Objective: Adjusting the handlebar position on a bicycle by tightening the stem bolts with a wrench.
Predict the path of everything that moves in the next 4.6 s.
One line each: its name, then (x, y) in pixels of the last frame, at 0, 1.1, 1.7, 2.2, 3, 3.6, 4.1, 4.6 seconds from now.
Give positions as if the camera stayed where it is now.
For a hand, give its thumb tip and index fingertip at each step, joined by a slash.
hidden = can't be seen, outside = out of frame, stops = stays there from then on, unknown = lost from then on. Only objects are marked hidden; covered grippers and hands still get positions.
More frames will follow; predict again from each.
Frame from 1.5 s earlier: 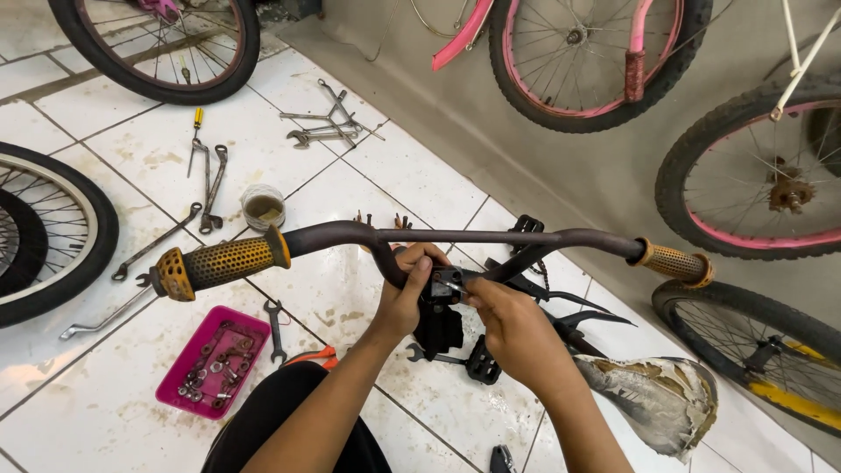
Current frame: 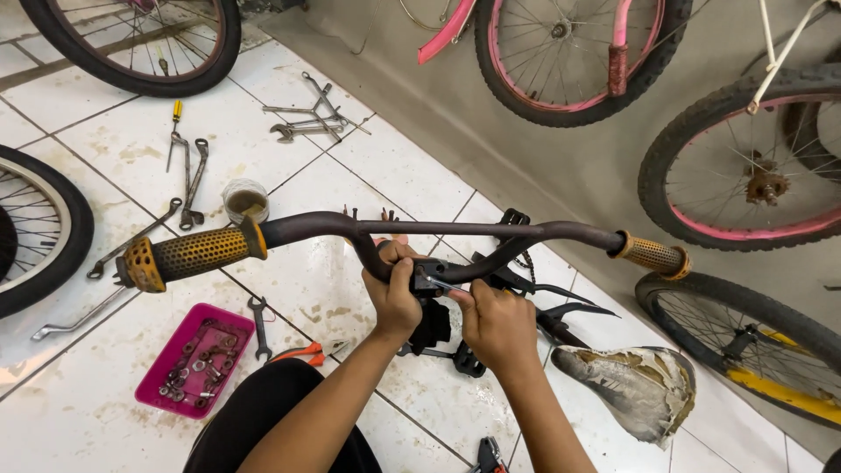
small silver wrench: (445, 286) (491, 274) (439, 276) (435, 276) (437, 286) (438, 293) (430, 297) (425, 292)
left hand: (412, 255)/(414, 277) (408, 255)/(419, 262) (412, 251)/(419, 263) (413, 252)/(417, 265) (443, 276)/(410, 271) (412, 246)/(434, 262) (410, 258)/(430, 261) (409, 246)/(428, 261)
right hand: (454, 292)/(472, 302) (486, 302)/(474, 293) (451, 293)/(436, 284) (445, 289)/(434, 291) (436, 291)/(429, 318) (444, 310)/(457, 350) (432, 316)/(435, 357) (426, 317)/(411, 324)

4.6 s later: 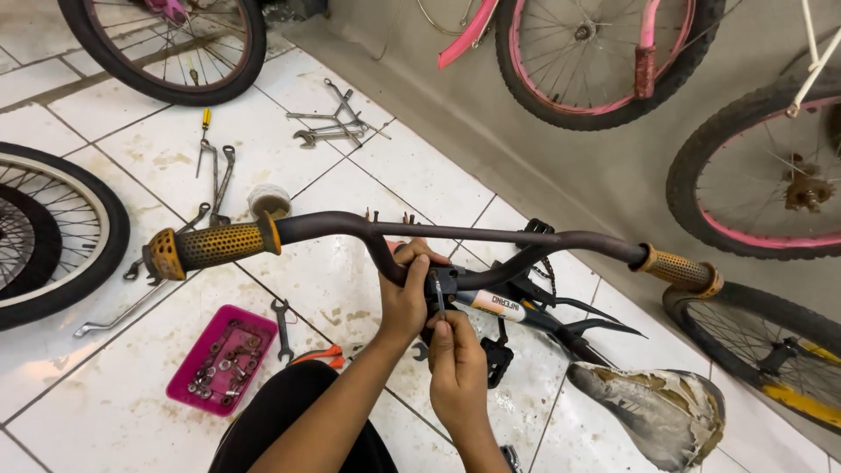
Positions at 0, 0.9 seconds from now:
small silver wrench: (440, 300) (445, 349)
bicycle frame with black handlebar and orange grips: (442, 280) (463, 297)
left hand: (425, 254)/(443, 269) (444, 293)/(445, 319)
right hand: (441, 324)/(425, 331) (450, 363)/(440, 366)

